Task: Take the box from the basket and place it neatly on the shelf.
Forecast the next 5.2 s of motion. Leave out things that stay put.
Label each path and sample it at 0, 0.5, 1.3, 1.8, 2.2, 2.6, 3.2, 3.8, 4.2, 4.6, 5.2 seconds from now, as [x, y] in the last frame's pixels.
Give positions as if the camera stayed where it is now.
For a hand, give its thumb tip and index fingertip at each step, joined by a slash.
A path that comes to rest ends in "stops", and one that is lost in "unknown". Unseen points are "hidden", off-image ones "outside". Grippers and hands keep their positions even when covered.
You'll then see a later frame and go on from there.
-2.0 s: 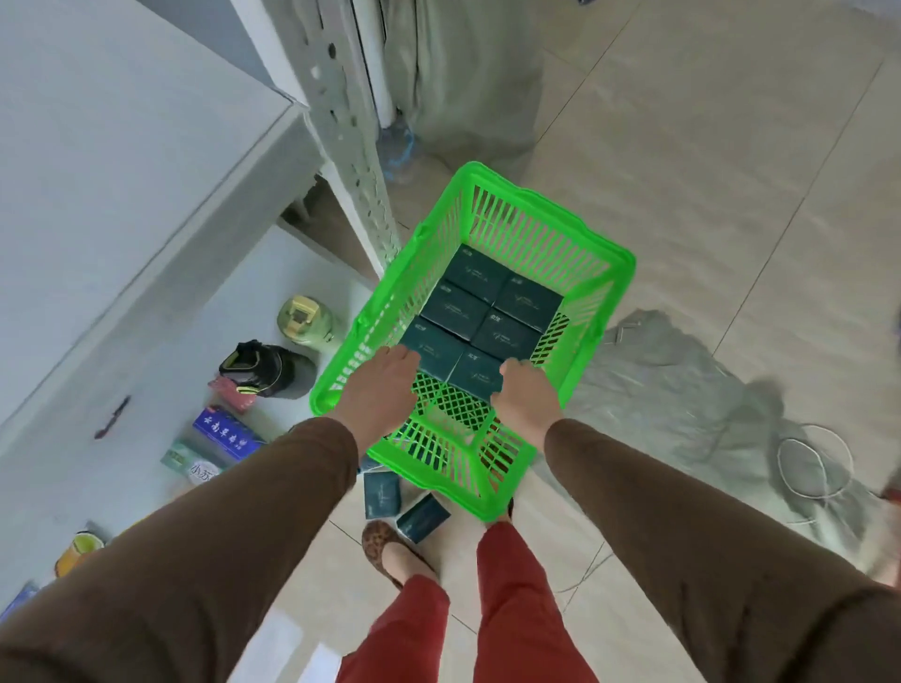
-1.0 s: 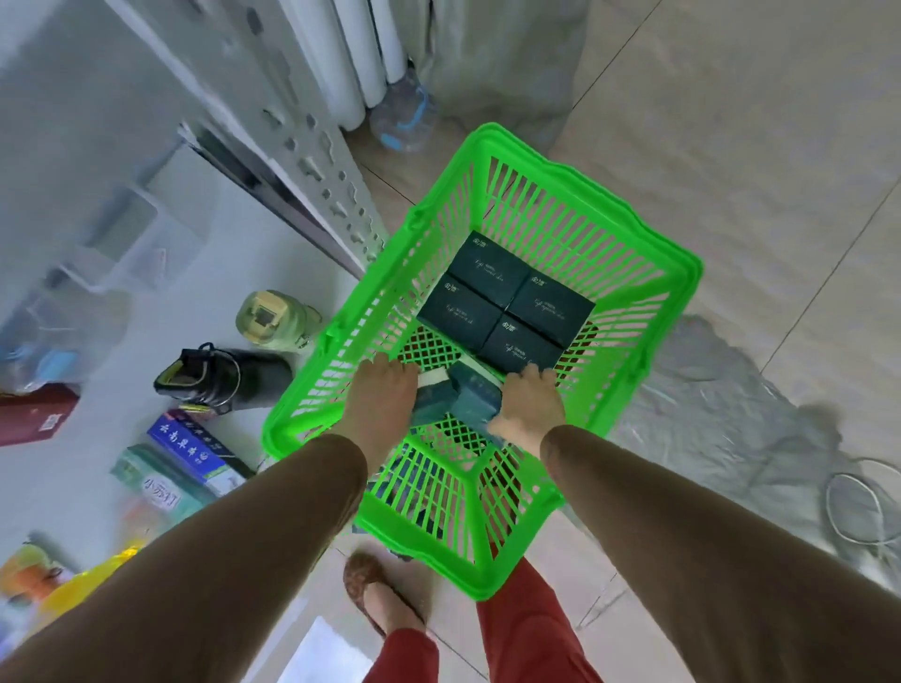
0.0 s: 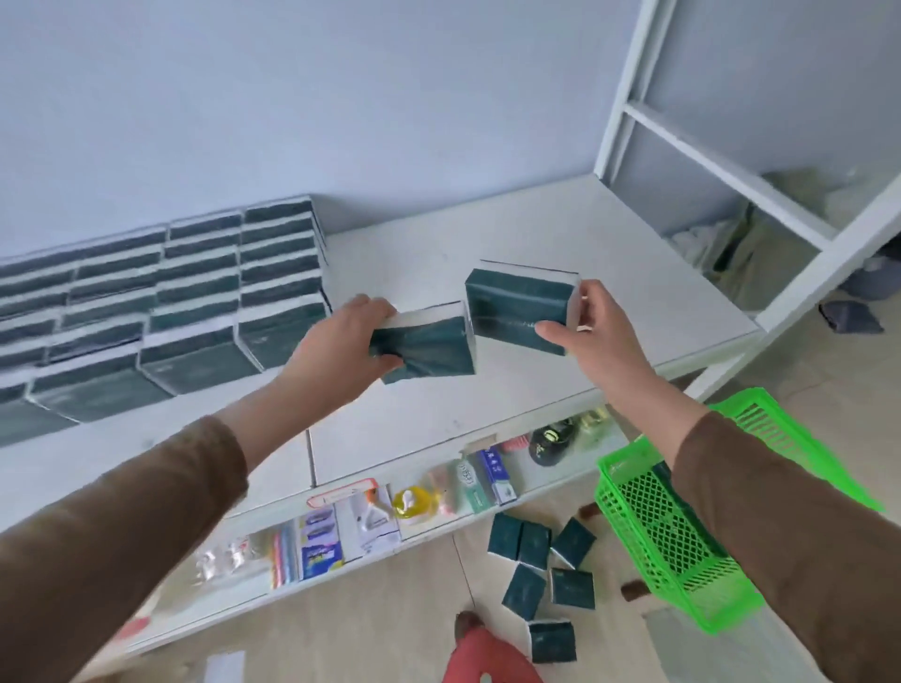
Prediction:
dark green tissue pack: [427, 344] [369, 217] [352, 211] [346, 207] stops
dark green tissue pack: [522, 306] [448, 206] [409, 199] stops
dark green tissue pack: [696, 474] [696, 474] [696, 474] [696, 474] [696, 474] [696, 474] [702, 479] [681, 491] [680, 476] [546, 495] [399, 351]
dark green tissue pack: [729, 516] [729, 516] [729, 516] [729, 516] [729, 516] [729, 516] [729, 510] [701, 523] [737, 503] [663, 514] [495, 369]
left hand: [398, 357]/[394, 323] [343, 220]/[343, 195] [337, 218]/[322, 197] [418, 324]/[413, 300] [560, 451]/[563, 418] [701, 495]/[702, 468] [682, 468]/[697, 463] [677, 473]/[681, 466] [690, 492]/[672, 464] [541, 532]/[526, 492] [384, 384]/[356, 361]
right hand: [537, 330]/[571, 317] [462, 222]/[481, 216] [427, 210]/[440, 189] [488, 323]/[489, 297] [652, 480]/[651, 449] [779, 518]/[781, 498] [748, 524]/[751, 517] [716, 537]/[728, 530] [746, 521]/[760, 505] [691, 539]/[712, 494] [517, 384]/[543, 354]

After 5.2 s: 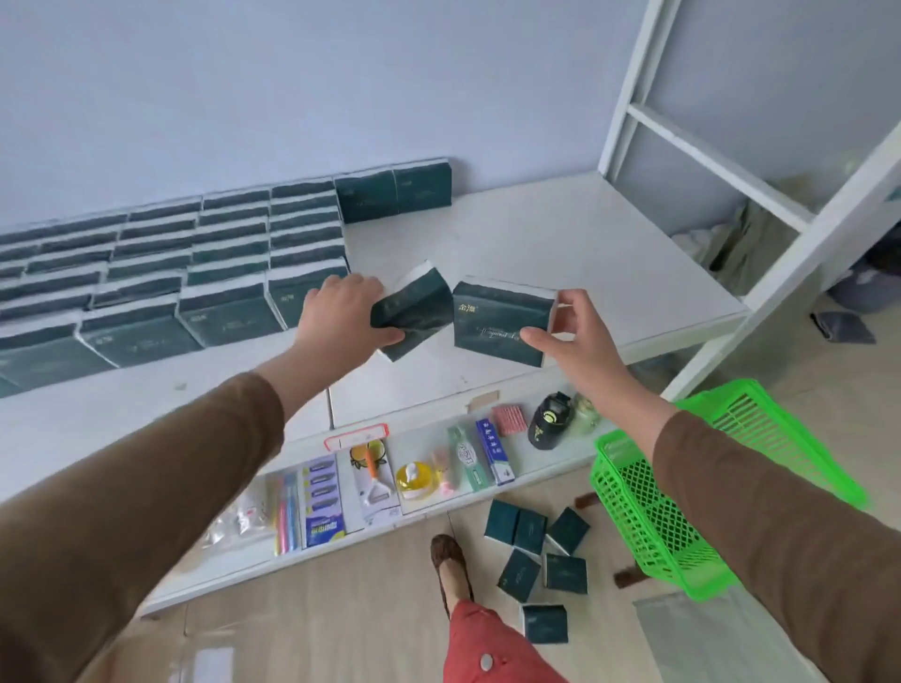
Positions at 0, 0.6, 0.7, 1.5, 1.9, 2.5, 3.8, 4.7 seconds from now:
dark green tissue pack: [414, 310] [386, 216] [380, 213] [373, 208] stops
dark green tissue pack: [503, 321] [446, 203] [436, 200] [428, 196] stops
dark green tissue pack: [704, 451] [704, 451] [704, 451] [704, 451] [704, 451] [704, 451] [706, 462] [521, 409]
dark green tissue pack: [745, 491] [745, 491] [745, 491] [745, 491] [745, 491] [745, 491] [739, 479] [640, 433]
left hand: [401, 332]/[377, 310] [368, 218]/[363, 194] [362, 215]/[357, 191] [371, 222]/[367, 195] [436, 348]/[437, 315] [651, 473]/[655, 442] [690, 450]/[694, 443] [494, 413]/[482, 386]
right hand: [522, 333]/[546, 309] [462, 210]/[474, 200] [452, 206]/[463, 194] [453, 230]/[462, 214] [501, 346]/[505, 322] [736, 500]/[743, 479] [754, 493]/[749, 488] [652, 433]/[659, 411]

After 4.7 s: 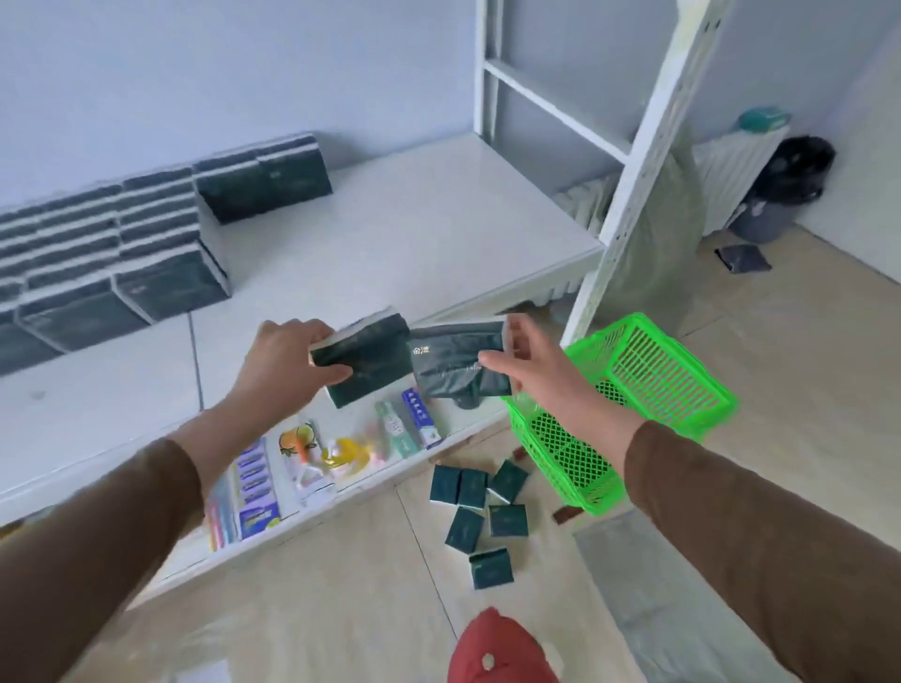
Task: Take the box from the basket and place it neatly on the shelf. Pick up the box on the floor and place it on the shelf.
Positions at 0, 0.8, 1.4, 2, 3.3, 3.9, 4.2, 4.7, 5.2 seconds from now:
dark green tissue pack: [365, 358] [255, 206] [248, 206] [239, 200] stops
dark green tissue pack: [459, 360] [323, 184] [307, 191] [305, 183] stops
dark green tissue pack: [465, 530] [465, 530] [465, 530] [465, 530] [465, 530] [468, 528] [457, 558] [369, 516] [282, 308]
dark green tissue pack: [491, 568] [491, 568] [491, 568] [491, 568] [491, 568] [489, 571] [493, 584] [453, 506] [376, 276]
left hand: [345, 367]/[334, 344] [234, 206]/[226, 182] [229, 207]/[211, 186] [268, 265]/[253, 240] [456, 579]/[440, 566] [473, 547]/[449, 533] [456, 570]/[440, 564] [361, 544]/[345, 533] [262, 333]/[247, 306]
right hand: [478, 361]/[492, 341] [348, 200]/[358, 183] [327, 196]/[333, 184] [353, 253]/[352, 236] [518, 583]/[524, 561] [500, 578]/[497, 548] [501, 596]/[507, 579] [477, 525]/[484, 500] [405, 297]/[410, 271]

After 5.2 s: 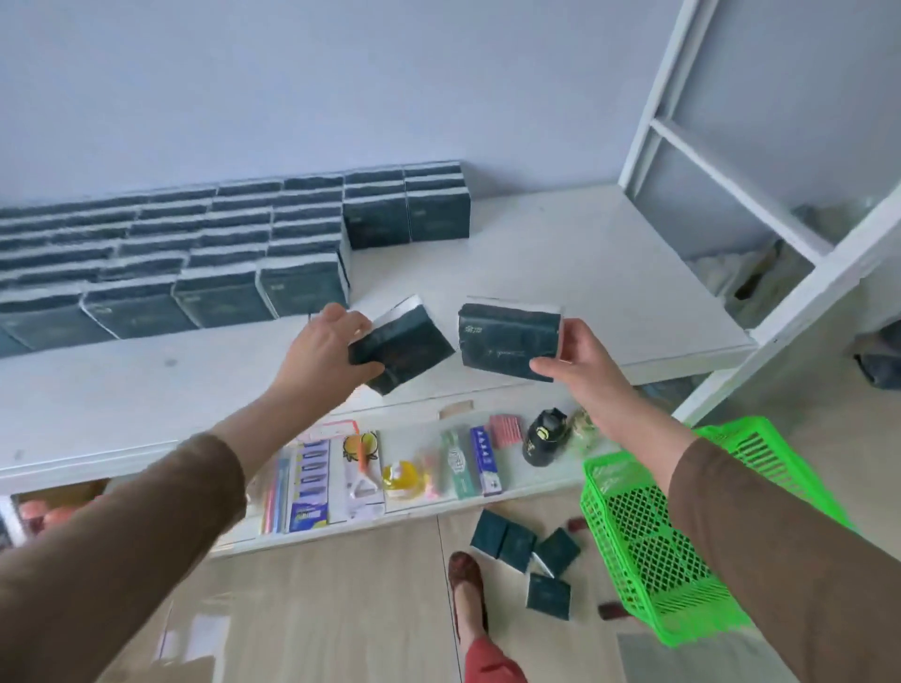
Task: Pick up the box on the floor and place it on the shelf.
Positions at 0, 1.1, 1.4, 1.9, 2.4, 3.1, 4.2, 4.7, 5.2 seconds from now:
dark green tissue pack: [403, 345] [384, 234] [378, 226] stops
dark green tissue pack: [510, 339] [445, 216] stops
dark green tissue pack: [517, 546] [517, 546] [517, 546] [517, 546] [517, 546] [525, 552] [448, 613] [400, 395] [394, 257]
dark green tissue pack: [549, 596] [549, 596] [549, 596] [549, 596] [549, 596] [547, 595] [539, 584] [515, 383] [477, 261]
left hand: [377, 365]/[369, 334] [365, 246]/[359, 217] [395, 281]/[390, 249] [487, 545]/[488, 513] [504, 634]/[501, 612] [510, 550]/[526, 521] [432, 635]/[420, 600] [376, 419]/[366, 391] [372, 258]/[373, 231]
right hand: [530, 364]/[539, 335] [463, 250]/[471, 236] [496, 288]/[502, 265] [592, 519]/[587, 498] [571, 633]/[577, 620] [546, 601]/[570, 601] [550, 616]/[566, 602] [535, 411]/[546, 391] [496, 287]/[505, 272]

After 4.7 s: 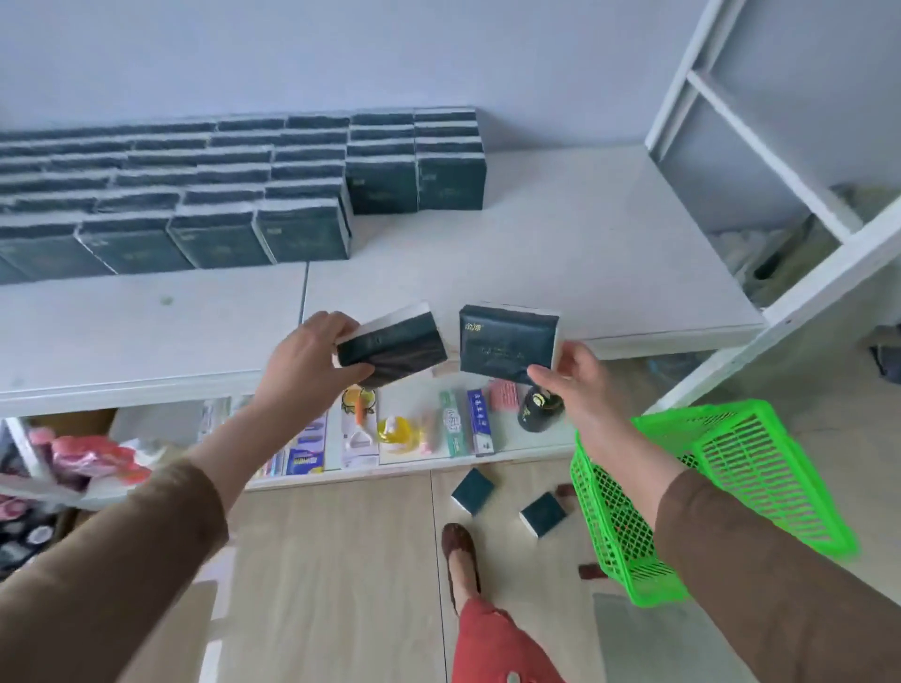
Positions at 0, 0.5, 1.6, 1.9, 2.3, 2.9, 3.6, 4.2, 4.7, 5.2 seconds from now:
dark green tissue pack: [393, 348] [397, 211] [381, 202] stops
dark green tissue pack: [510, 344] [485, 226] [453, 201] stops
dark green tissue pack: [473, 490] [473, 490] [473, 490] [473, 490] [473, 490] [473, 490] [465, 536] [385, 504] [380, 297] [385, 212]
dark green tissue pack: [543, 514] [543, 514] [543, 514] [543, 514] [543, 514] [543, 514] [513, 538] [492, 470] [488, 296] [467, 230]
left hand: [367, 370]/[358, 342] [375, 206]/[377, 177] [393, 268]/[389, 242] [429, 430]/[432, 410] [455, 567]/[455, 552] [455, 518]/[445, 506] [465, 549]/[451, 540] [370, 531]/[353, 504] [359, 307]/[345, 272] [364, 229]/[360, 196]
right hand: [528, 373]/[541, 354] [502, 245]/[513, 230] [493, 273]/[498, 257] [534, 429]/[532, 415] [542, 587]/[542, 577] [535, 528]/[547, 542] [507, 546]/[524, 548] [501, 506]/[520, 475] [507, 316]/[526, 291] [491, 249]/[501, 228]

